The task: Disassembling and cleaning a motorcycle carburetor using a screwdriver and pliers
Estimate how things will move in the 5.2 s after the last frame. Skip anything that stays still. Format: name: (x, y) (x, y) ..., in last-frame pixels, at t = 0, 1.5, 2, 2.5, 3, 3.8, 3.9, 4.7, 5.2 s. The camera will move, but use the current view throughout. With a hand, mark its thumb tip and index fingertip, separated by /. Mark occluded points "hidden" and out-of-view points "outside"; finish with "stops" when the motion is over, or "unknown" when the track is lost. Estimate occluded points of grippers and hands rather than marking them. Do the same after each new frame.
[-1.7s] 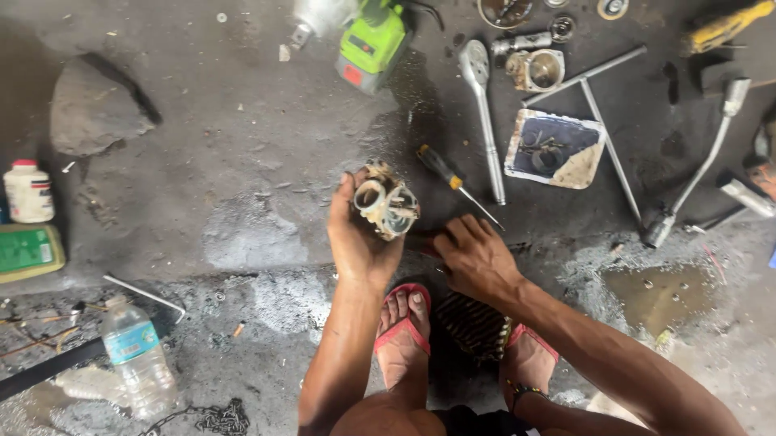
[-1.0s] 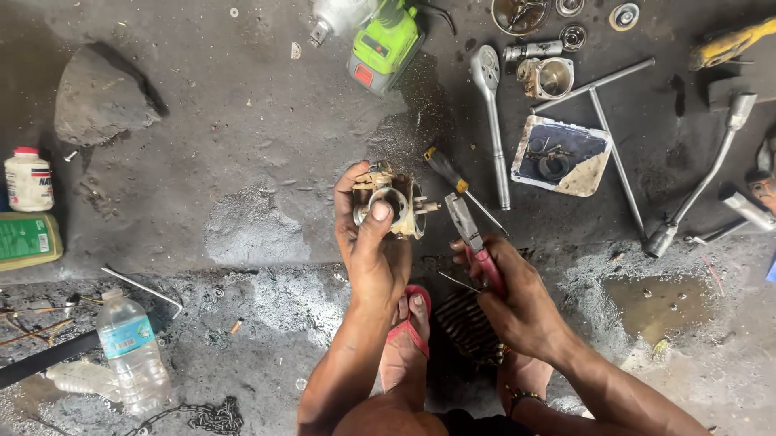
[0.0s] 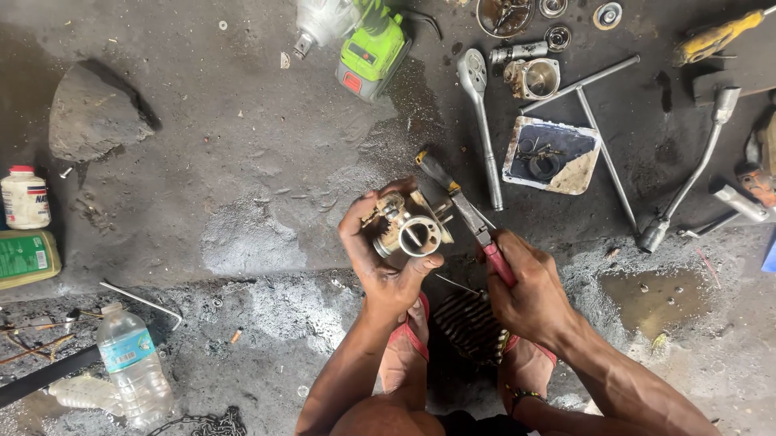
dirty metal carburetor body: (410, 224) (384, 207) (417, 226) (421, 226) (425, 228) (426, 228) (427, 228) (432, 233) (434, 233)
red-handled pliers: (483, 237) (471, 225) stops
black and orange screwdriver: (468, 289) (477, 292) (596, 282) (547, 307) (548, 303) (539, 297) (535, 299) (550, 283) (589, 278)
left hand: (444, 259)/(373, 196) (344, 191)/(400, 185) (384, 202)/(439, 201) (390, 199)/(439, 200) (396, 199)/(444, 207) (400, 202)/(441, 202) (400, 201)/(440, 199) (409, 202)/(439, 205) (408, 208)/(444, 210)
right hand: (497, 271)/(495, 270) (502, 314)/(504, 295) (652, 318)/(626, 270) (603, 347)/(652, 341) (598, 341)/(648, 333) (583, 332)/(639, 325) (581, 337)/(631, 327) (630, 335)/(641, 290) (590, 320)/(637, 292)

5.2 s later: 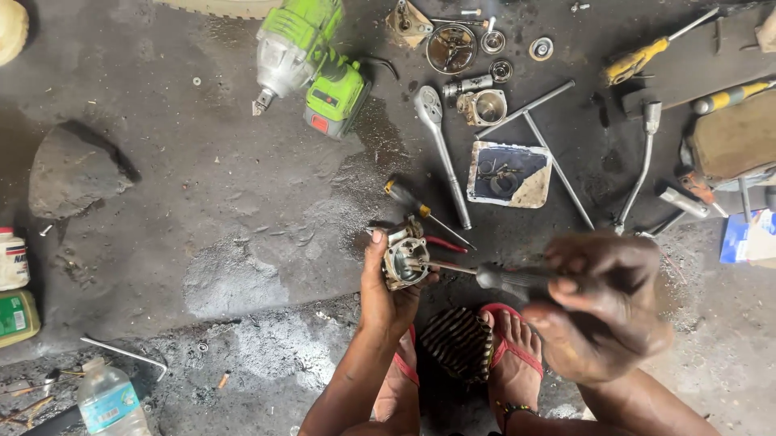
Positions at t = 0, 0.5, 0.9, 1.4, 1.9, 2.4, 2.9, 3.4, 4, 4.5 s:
dirty metal carburetor body: (405, 256) (404, 255) (405, 258) (406, 255) (404, 260) (396, 259) (394, 264) (391, 263) (408, 274) (410, 285)
black and orange screwdriver: (503, 280) (506, 268) (504, 277) (512, 255) (512, 263) (536, 263) hidden hidden hidden hidden
small brass carburetor jet: hidden hidden hidden hidden hidden (419, 267) (429, 278) (430, 277) (435, 289) (432, 306)
left hand: (378, 234)/(412, 233) (376, 236)/(406, 233) (377, 239)/(410, 236) (378, 239)/(409, 234) (378, 240)/(409, 235) (373, 246)/(382, 230) (393, 263)/(383, 234) (390, 261)/(384, 235) (374, 245)/(427, 240) (378, 252)/(437, 252)
right hand: (532, 320)/(564, 290) (560, 305)/(570, 273) (546, 317)/(561, 274) (553, 288)/(582, 250) (556, 286)/(587, 236) (617, 265)/(624, 253) (438, 274)/(439, 281) (443, 279)/(436, 272) (438, 297)/(437, 285) (438, 312)/(436, 300)

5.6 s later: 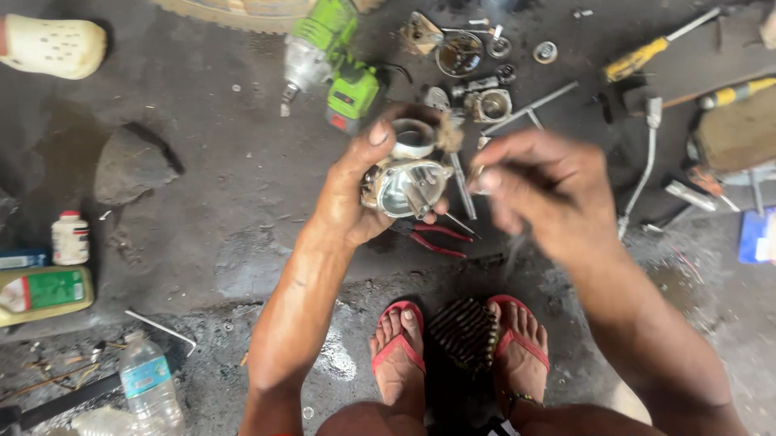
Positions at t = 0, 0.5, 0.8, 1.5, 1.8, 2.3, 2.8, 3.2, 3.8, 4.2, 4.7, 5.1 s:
dirty metal carburetor body: (410, 172) (414, 201) (406, 196) (405, 190) (408, 189) (408, 192) (404, 197) (377, 170) (383, 173) (386, 164) (369, 181) (368, 181)
black and orange screwdriver: (514, 251) (528, 197) (534, 173) (475, 236) (439, 228) (429, 218) (425, 227) (530, 242) (542, 223) (460, 246) (441, 253) (442, 251)
left hand: (394, 141)/(438, 125) (390, 202)/(429, 164) (378, 178)/(423, 161) (383, 167)/(425, 156) (388, 167)/(422, 160) (394, 168)/(418, 166) (395, 174)/(410, 172) (351, 146)/(392, 158) (339, 158)/(392, 151) (348, 163)/(360, 128) (339, 164)/(365, 143) (336, 166)/(362, 143)
right hand: (487, 178)/(481, 162) (523, 162)/(525, 148) (570, 178)/(581, 131) (518, 292)/(536, 280) (481, 282)/(483, 280) (467, 270)/(468, 269) (465, 278)/(465, 271) (599, 248)/(566, 218) (559, 246)/(546, 229) (472, 254)/(451, 241) (444, 256)/(428, 237) (444, 255)/(430, 241)

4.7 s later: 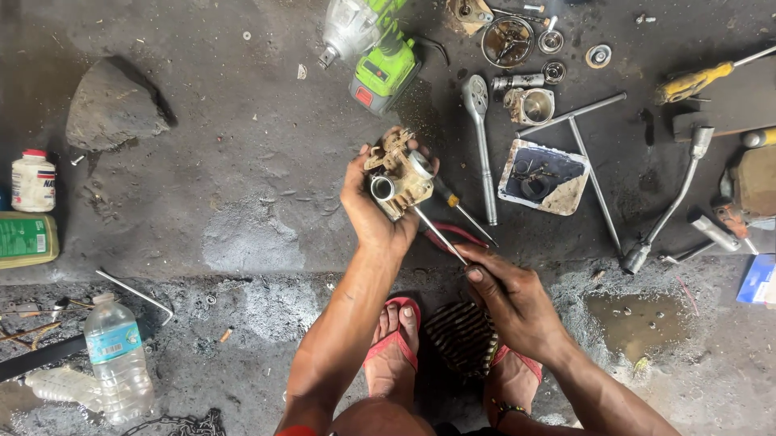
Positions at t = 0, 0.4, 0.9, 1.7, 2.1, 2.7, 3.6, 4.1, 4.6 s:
dirty metal carburetor body: (398, 174) (398, 174) (401, 180) (403, 184) (413, 194) (429, 198) (435, 200) (449, 209) (448, 213)
black and orange screwdriver: (469, 266) (469, 263) (473, 253) (478, 255) (467, 253) (470, 256) (471, 249) (497, 246) (503, 242)
left hand: (368, 151)/(398, 130) (366, 153)/(396, 131) (366, 166)/(386, 145) (374, 170)/(391, 151) (379, 177)/(395, 159) (399, 182)/(414, 159) (409, 187)/(423, 165) (423, 191)/(436, 171) (419, 191)/(427, 177)
right hand: (473, 271)/(456, 246) (473, 270)/(456, 250) (475, 253)/(471, 276) (474, 266)/(476, 260) (463, 258)/(458, 249) (458, 258)/(463, 254) (467, 248)/(464, 252) (466, 237)/(464, 252) (459, 227)/(462, 253)

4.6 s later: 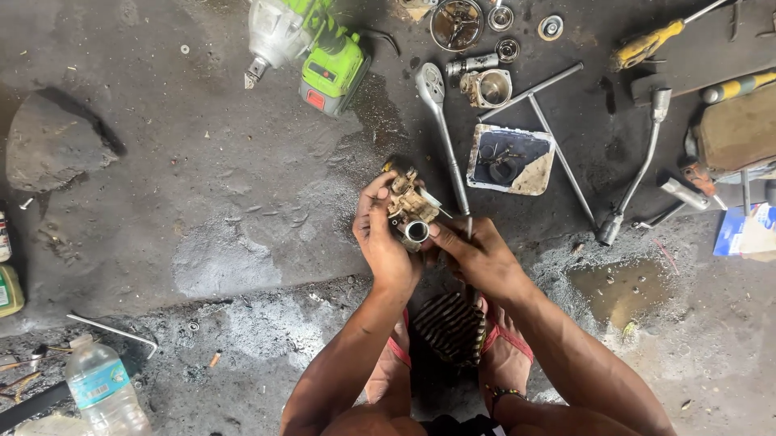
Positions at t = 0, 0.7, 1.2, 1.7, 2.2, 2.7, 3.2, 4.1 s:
dirty metal carburetor body: (412, 210) (414, 212) (397, 205) (379, 192) (358, 184) (339, 200) stops
black and orange screwdriver: (469, 234) (475, 237) (507, 256) (535, 272) (481, 279) (417, 292) (418, 280) (426, 265)
left hand: (379, 192)/(387, 176) (383, 196)/(391, 176) (370, 187)/(383, 171) (339, 171)/(388, 157) (319, 172)/(360, 152) (293, 192)/(320, 158) (286, 202)/(313, 164) (285, 217)/(311, 176)
right hand: (424, 224)/(430, 250) (425, 229)/(432, 248) (506, 186)/(515, 179) (537, 223)/(531, 242) (485, 290)/(478, 263) (419, 303)/(398, 265) (412, 293)/(396, 259) (422, 272)/(421, 264)

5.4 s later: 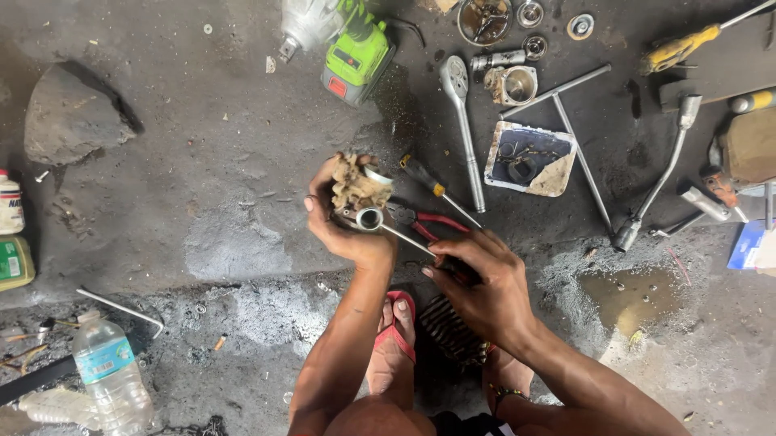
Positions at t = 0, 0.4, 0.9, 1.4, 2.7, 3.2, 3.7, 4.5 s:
dirty metal carburetor body: (359, 193) (346, 202) (349, 191) (354, 196) (355, 189) (349, 187) (349, 187) (359, 192)
black and orange screwdriver: (441, 259) (459, 266) (429, 278) (434, 280) (451, 259) (445, 258) (443, 261) (442, 272)
left hand: (304, 204)/(330, 166) (290, 179)/(332, 160) (295, 186)/(335, 148) (293, 206)/(331, 160) (303, 206)/(333, 160) (293, 200)/(325, 156) (295, 202)/(327, 158) (303, 208)/(335, 160)
right hand: (430, 269)/(431, 245) (448, 278)/(441, 255) (427, 282)/(409, 274) (438, 269)/(416, 282) (444, 269)/(443, 246) (442, 267)/(437, 244) (443, 267)/(430, 250) (440, 264)/(435, 288)

